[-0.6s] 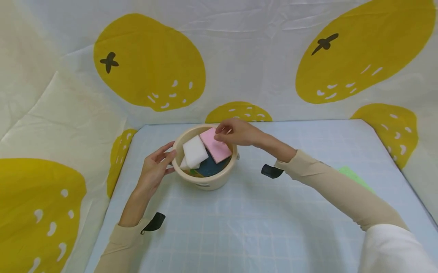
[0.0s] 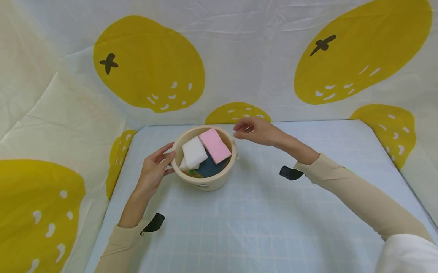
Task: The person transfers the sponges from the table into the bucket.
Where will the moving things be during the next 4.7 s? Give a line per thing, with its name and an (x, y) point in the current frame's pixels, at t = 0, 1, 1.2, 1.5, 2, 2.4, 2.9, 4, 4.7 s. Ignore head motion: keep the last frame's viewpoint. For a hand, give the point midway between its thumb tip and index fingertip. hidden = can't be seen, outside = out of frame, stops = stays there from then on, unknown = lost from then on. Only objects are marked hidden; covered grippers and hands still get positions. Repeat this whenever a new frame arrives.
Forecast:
light green sponge: (351, 184) (351, 184) (351, 184) (351, 184) (351, 184) (351, 184) (351, 184) (349, 182) (336, 168)
right hand: (234, 134) (280, 135) (286, 137) (299, 139) (321, 147) (337, 154) (347, 165) (353, 169) (345, 156)

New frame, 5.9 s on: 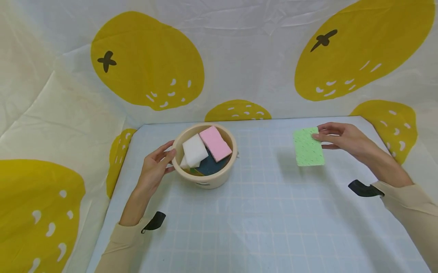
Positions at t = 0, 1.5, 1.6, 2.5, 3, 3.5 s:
light green sponge: (309, 146) (249, 136) (244, 136) (215, 144) (211, 149) hidden
right hand: (317, 132) (254, 121) (248, 121) (218, 129) (213, 134) unknown

